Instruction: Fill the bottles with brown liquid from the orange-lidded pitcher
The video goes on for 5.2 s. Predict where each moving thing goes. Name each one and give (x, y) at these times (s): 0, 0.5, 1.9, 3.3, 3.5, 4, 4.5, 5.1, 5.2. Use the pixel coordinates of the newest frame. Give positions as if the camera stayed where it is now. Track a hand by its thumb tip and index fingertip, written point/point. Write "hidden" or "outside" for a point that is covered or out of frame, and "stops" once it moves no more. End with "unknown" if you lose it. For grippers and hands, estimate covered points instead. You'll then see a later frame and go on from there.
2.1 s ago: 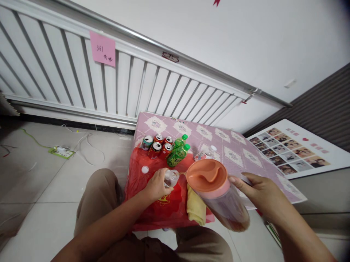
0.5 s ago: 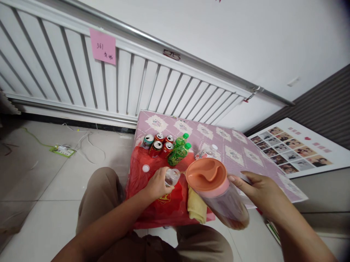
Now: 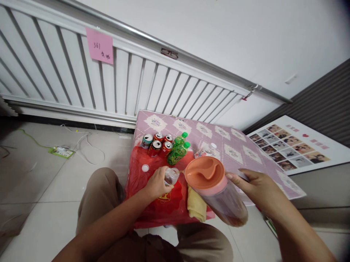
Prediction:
orange-lidded clear pitcher: (215, 191) (216, 191) (215, 183) (197, 165) stops
white bottle cap: (145, 167) (145, 167) (145, 167) (145, 167) (145, 167) (145, 167) (146, 167) (145, 168) (151, 174)
left hand: (171, 186)/(169, 168) (171, 186)/(169, 168) (170, 186)/(168, 169) (170, 186)/(169, 170) (170, 187)/(169, 170) (172, 192)/(167, 169) (145, 169)/(147, 161) (147, 172)/(148, 166) (152, 179)/(154, 172)
right hand: (225, 174)/(233, 184) (222, 174)/(236, 187) (241, 173)/(242, 187) (213, 174)/(206, 179) (214, 177)/(209, 177) (200, 195)/(201, 192) (187, 205)/(184, 203) (172, 209)/(169, 207) (174, 207)/(168, 204)

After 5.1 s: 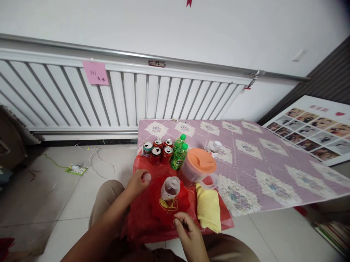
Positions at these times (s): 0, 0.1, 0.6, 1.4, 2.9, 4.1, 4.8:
white bottle cap: (147, 177) (152, 182) (170, 214) (176, 181) (176, 182) (176, 182) (173, 182)
left hand: (148, 180)/(150, 174) (151, 187)/(154, 179) (166, 223)/(173, 208) (174, 192)/(173, 177) (173, 192)/(174, 179) (176, 190)/(175, 178) (173, 192)/(172, 178)
right hand: (175, 218)/(173, 217) (175, 216)/(171, 213) (171, 214)/(167, 206) (179, 185)/(169, 175) (171, 187)/(176, 177) (177, 188)/(177, 177) (209, 200)/(209, 194)

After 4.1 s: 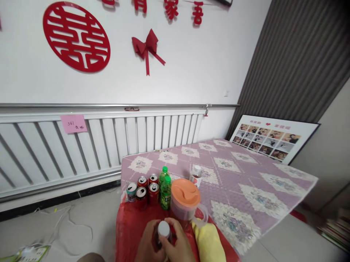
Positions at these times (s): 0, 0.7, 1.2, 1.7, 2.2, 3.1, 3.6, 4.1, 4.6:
small clear plastic bottle: (162, 237) (161, 243) (161, 243) (161, 240) (160, 240) (158, 240) (156, 242) stops
white bottle cap: (164, 229) (161, 231) (160, 230) (161, 229) (161, 228) (161, 225) (159, 230) (157, 224) (156, 226)
yellow cloth: (209, 243) (204, 248) (208, 247) (235, 255) (152, 225) (177, 259) (170, 256) (167, 258) (167, 259)
left hand: (165, 241)/(162, 223) (162, 246)/(159, 224) (162, 247)/(159, 224) (162, 248)/(159, 223) (165, 236)/(162, 222) (163, 245)/(158, 224) (157, 257)/(161, 223) (158, 251)/(153, 227) (153, 256)/(158, 223)
right hand: (165, 238)/(163, 222) (203, 242)/(202, 233) (206, 250)/(208, 231) (232, 252)/(234, 231) (165, 243)/(153, 221) (181, 255)/(179, 229) (175, 247)/(173, 225) (170, 260)/(170, 235) (170, 259)/(170, 233)

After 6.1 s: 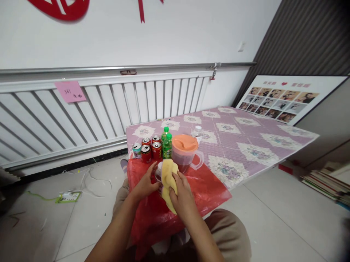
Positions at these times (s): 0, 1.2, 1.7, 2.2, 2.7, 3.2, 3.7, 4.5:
yellow cloth: (169, 183) (166, 178) (147, 194) (158, 169) (170, 187) (168, 181) (171, 187) (170, 193)
right hand: (172, 188)/(171, 173) (169, 191)/(165, 176) (156, 205)/(148, 186) (165, 170)/(161, 158) (173, 181)/(170, 173) (172, 180)/(170, 166) (175, 184)/(170, 171) (174, 192)/(170, 175)

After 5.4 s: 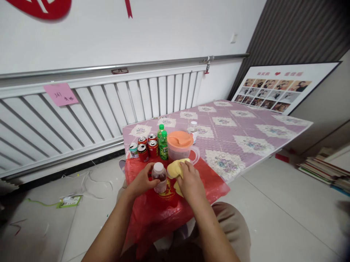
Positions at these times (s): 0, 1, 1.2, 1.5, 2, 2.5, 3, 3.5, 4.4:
yellow cloth: (178, 172) (172, 179) (171, 179) (169, 179) (170, 181) (172, 180) (171, 186) (169, 176) (168, 178)
right hand: (181, 176)/(178, 163) (178, 168)/(178, 164) (173, 169)/(174, 165) (170, 169)/(171, 162) (170, 177)/(168, 167) (171, 178)/(170, 167) (171, 183)/(167, 171) (171, 177)/(167, 165) (170, 180)/(164, 168)

